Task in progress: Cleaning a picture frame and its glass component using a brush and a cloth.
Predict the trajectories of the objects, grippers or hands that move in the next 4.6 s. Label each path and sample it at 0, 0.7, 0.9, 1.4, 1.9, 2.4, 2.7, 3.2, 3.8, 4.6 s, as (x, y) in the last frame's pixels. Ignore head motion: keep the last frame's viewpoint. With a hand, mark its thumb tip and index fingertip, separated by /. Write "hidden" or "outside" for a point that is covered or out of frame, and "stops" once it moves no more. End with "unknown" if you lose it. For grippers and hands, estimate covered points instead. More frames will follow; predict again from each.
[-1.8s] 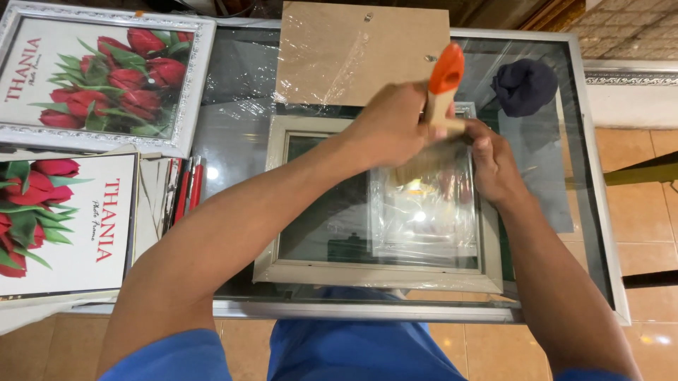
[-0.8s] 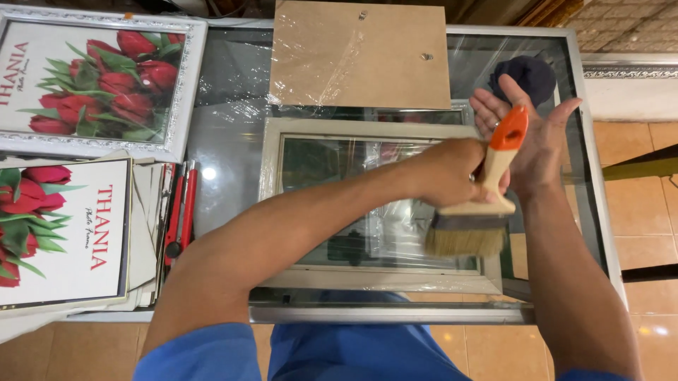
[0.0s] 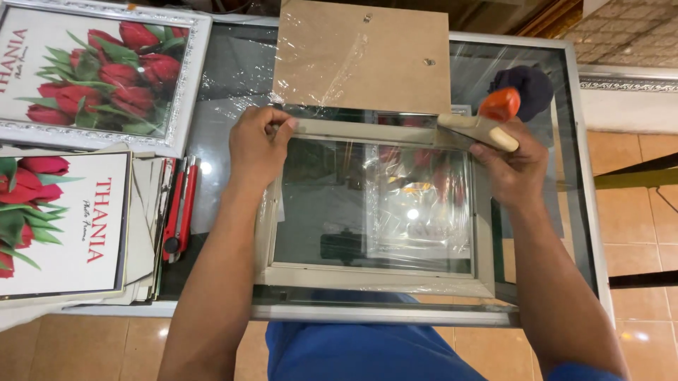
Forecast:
wide paintbrush with orange-tipped wooden handle: (482, 129) (444, 178) (420, 195) (402, 164) (353, 212) (324, 280) (309, 202) (330, 238) (553, 231) (496, 153)
left hand: (291, 123)/(289, 123) (285, 123)/(284, 120) (287, 122)/(284, 119) (288, 121)/(284, 124) (279, 116)/(282, 114) (275, 115)/(277, 111) (269, 110)/(276, 108) (284, 117)/(278, 112) stops
right hand: (472, 146)/(484, 133) (448, 196)/(443, 158) (431, 214)/(418, 183) (387, 176)/(382, 154) (342, 221)/(312, 202) (323, 304)/(294, 286) (293, 209)/(277, 188) (317, 242)/(311, 219) (543, 223)/(536, 210) (497, 148)/(484, 133)

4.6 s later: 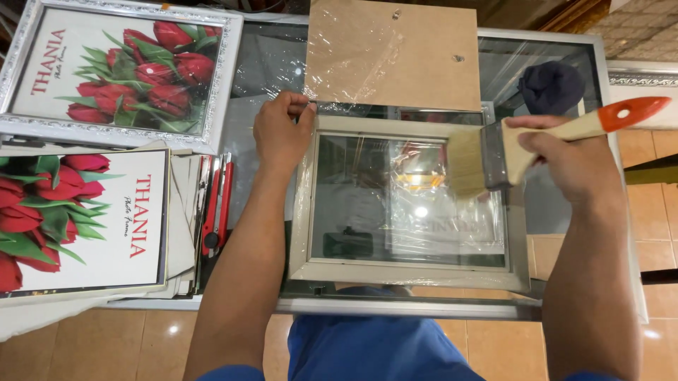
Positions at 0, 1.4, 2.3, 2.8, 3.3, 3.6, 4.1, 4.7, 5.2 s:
wide paintbrush with orange-tipped wooden handle: (530, 145) (542, 149) (545, 151) (540, 153) (484, 164) (487, 178) (396, 224) (409, 182) (507, 150)
left hand: (310, 110)/(305, 106) (313, 117)/(311, 115) (311, 118)/(310, 116) (313, 117)/(311, 115) (312, 117)/(312, 118) (310, 115)/(310, 117) (324, 117)/(316, 114) (333, 122)/(318, 114) (336, 120)/(316, 116)
right hand: (531, 141)/(517, 125) (546, 142)/(531, 126) (548, 145)/(532, 128) (547, 149)/(530, 131) (479, 160)/(468, 140) (525, 163)/(513, 129) (442, 221)/(431, 203) (446, 181)/(442, 169) (567, 123)/(562, 119)

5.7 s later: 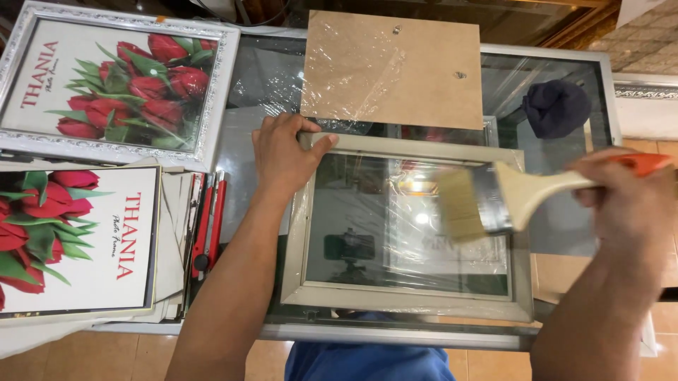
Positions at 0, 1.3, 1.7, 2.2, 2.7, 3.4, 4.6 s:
wide paintbrush with orange-tipped wooden handle: (532, 190) (537, 193) (405, 210) (492, 180) (552, 181) (543, 183) (407, 213)
right hand: (592, 163)/(583, 166) (604, 161)/(592, 166) (442, 198)/(435, 189) (550, 165)/(541, 162) (624, 161)/(607, 159) (611, 166)/(600, 162) (444, 203)/(438, 195)

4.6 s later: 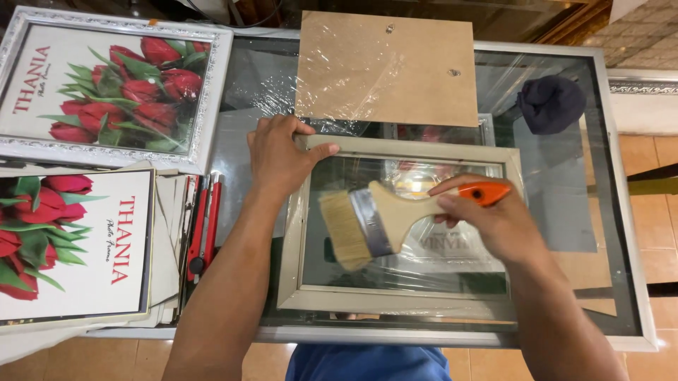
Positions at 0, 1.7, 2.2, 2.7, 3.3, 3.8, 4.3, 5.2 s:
wide paintbrush with orange-tipped wooden handle: (403, 213) (507, 177) (497, 175) (411, 193) (404, 200) (523, 174) (361, 180) (437, 227)
left hand: (337, 151)/(311, 139) (382, 194)/(407, 175) unknown
right hand: (440, 202)/(434, 194) (561, 158)/(553, 156) (564, 161)/(548, 158) (471, 189)/(458, 179) (459, 196)/(453, 183) (520, 169)/(516, 158) (354, 197)/(347, 165) (431, 261)/(414, 235)

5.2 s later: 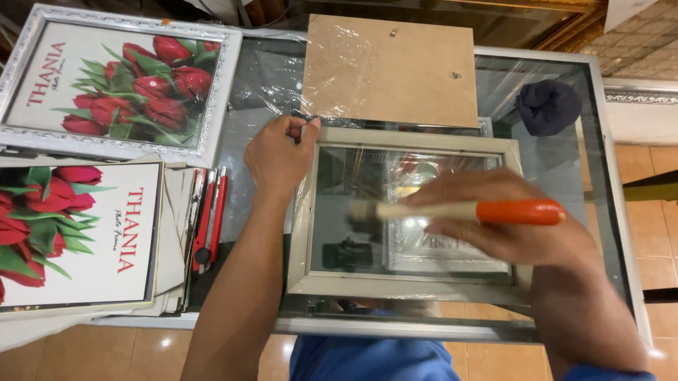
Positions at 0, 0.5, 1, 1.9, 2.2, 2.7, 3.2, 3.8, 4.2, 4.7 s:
wide paintbrush with orange-tipped wooden handle: (434, 212) (436, 259) (478, 271) (510, 176) (511, 254) (437, 143) (383, 208) (421, 229) (570, 255) (543, 242)
right hand: (429, 244)/(412, 219) (451, 276)/(431, 261) (497, 287)/(468, 277) (526, 209)/(515, 199) (541, 257)/(508, 256) (459, 137)/(452, 133) (413, 207)/(409, 195) (452, 239)/(446, 228) (603, 247)/(600, 232) (556, 249)/(527, 238)

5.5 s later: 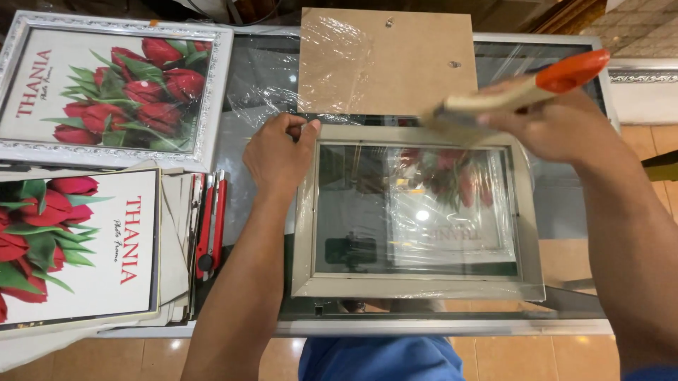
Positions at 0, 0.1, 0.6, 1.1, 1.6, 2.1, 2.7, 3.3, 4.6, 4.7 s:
wide paintbrush with orange-tipped wooden handle: (493, 102) (488, 92) (420, 132) (366, 270) (342, 284) (370, 126) (512, 150) (593, 184) (506, 204) (582, 206)
left hand: (314, 125)/(303, 132) (313, 125)/(303, 132) (311, 126)/(300, 131) (309, 129)/(301, 135) (287, 118)/(287, 119) (304, 120)/(304, 129) (311, 124)/(305, 131) stops
right hand: (485, 127)/(479, 107) (473, 119)/(460, 102) (426, 150)/(419, 130) (388, 272)/(360, 266) (347, 285)/(325, 265) (357, 128)/(357, 103) (488, 148)/(493, 125) (569, 182)/(569, 164) (496, 199)/(498, 173) (573, 197)/(576, 175)

